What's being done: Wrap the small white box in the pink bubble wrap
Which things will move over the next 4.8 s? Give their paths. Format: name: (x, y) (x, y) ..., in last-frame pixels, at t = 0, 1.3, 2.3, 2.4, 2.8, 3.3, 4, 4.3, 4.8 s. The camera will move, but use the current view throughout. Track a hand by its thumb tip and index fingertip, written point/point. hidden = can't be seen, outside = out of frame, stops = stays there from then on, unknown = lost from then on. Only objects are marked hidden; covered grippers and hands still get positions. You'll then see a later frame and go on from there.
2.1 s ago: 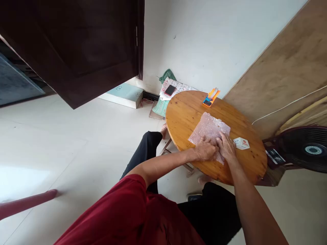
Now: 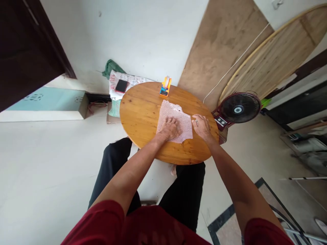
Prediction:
left hand: (181, 131)/(178, 123) (182, 136)/(180, 122) (171, 116)/(167, 110) (170, 116)/(166, 110) (170, 112)/(164, 104) (178, 122)/(174, 114) (177, 123)/(173, 114) (177, 123)/(173, 114) (184, 133)/(182, 121)
right hand: (194, 121)/(192, 116) (179, 115)/(176, 115) (180, 117)/(182, 112) (180, 117)/(182, 113) (181, 118)/(183, 113) (181, 118)/(183, 113) (178, 119)/(178, 114) (183, 119)/(183, 114) (184, 119)/(183, 114)

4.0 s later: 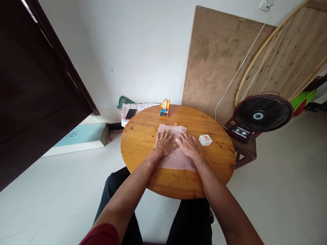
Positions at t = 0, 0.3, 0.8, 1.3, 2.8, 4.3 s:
left hand: (177, 145)/(173, 134) (177, 145)/(173, 135) (185, 156)/(183, 141) (185, 156)/(182, 141) (177, 193)/(182, 178) (189, 169)/(187, 152)
right hand: (177, 140)/(178, 134) (183, 138)/(184, 133) (185, 138)/(184, 133) (185, 139)/(182, 136) (185, 142)/(176, 135) (188, 137)/(183, 133)

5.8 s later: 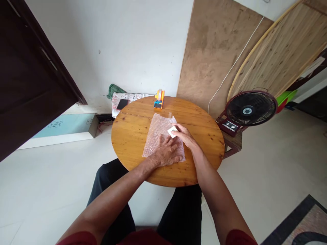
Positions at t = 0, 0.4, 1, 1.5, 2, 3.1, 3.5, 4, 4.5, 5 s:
pink bubble wrap sheet: (163, 137) (164, 136) (165, 136) (165, 136) (165, 136) (165, 136) (165, 135) (168, 134) (172, 130) (169, 129)
left hand: (182, 159)/(181, 143) (169, 142)/(172, 140) (167, 148)/(165, 132) (166, 149)/(164, 130) (167, 149)/(164, 131) (164, 144)/(162, 129) (156, 161)/(162, 149) (163, 146)/(164, 147) (170, 131)/(167, 132) (170, 132)/(167, 133)
right hand: (173, 132)/(171, 124) (172, 132)/(172, 124) (172, 141)/(168, 130) (169, 139)/(168, 131) (171, 140)/(168, 130) (171, 140)/(169, 130) (173, 133)/(172, 130) (178, 132)/(174, 132) (179, 126)/(176, 128) (175, 130)/(175, 132)

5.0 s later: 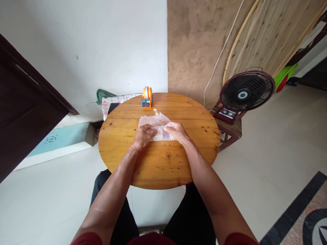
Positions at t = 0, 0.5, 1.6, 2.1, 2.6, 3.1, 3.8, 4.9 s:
right hand: (164, 128)/(165, 130) (164, 128)/(165, 131) (165, 129)/(164, 127) (157, 134)/(157, 135) stops

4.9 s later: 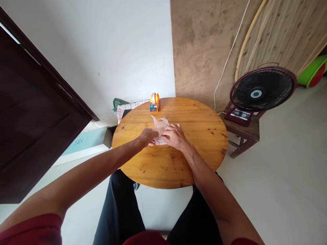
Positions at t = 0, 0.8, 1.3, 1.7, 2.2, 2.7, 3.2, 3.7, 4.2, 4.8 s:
pink bubble wrap sheet: (160, 131) (163, 130) (167, 129) (166, 130) (164, 130) (163, 130) (161, 129) stops
right hand: (162, 136)/(163, 138) (168, 134)/(166, 135) (174, 131)/(179, 122) (172, 136)/(174, 132) (169, 133)/(172, 136) (165, 131)/(168, 133) (167, 133)/(165, 134) (166, 138)/(163, 135) (165, 138)/(162, 138) (166, 142)/(164, 140)

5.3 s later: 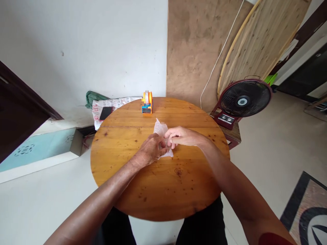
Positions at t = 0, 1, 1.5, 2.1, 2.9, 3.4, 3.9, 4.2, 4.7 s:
left hand: (167, 149)/(164, 149) (166, 151)/(163, 147) (166, 150)/(163, 146) (166, 151)/(169, 143) (166, 149)/(168, 144) (166, 149)/(167, 143) (165, 150)/(168, 144) (165, 148)/(167, 142) (164, 147)/(157, 138)
right hand: (174, 142)/(166, 141) (169, 131)/(162, 125) (167, 134)/(163, 135) (166, 134)/(166, 129) (161, 132)/(165, 133) (162, 131)/(165, 133) (163, 131)/(162, 129) (165, 135)/(167, 134) (168, 142)/(169, 141)

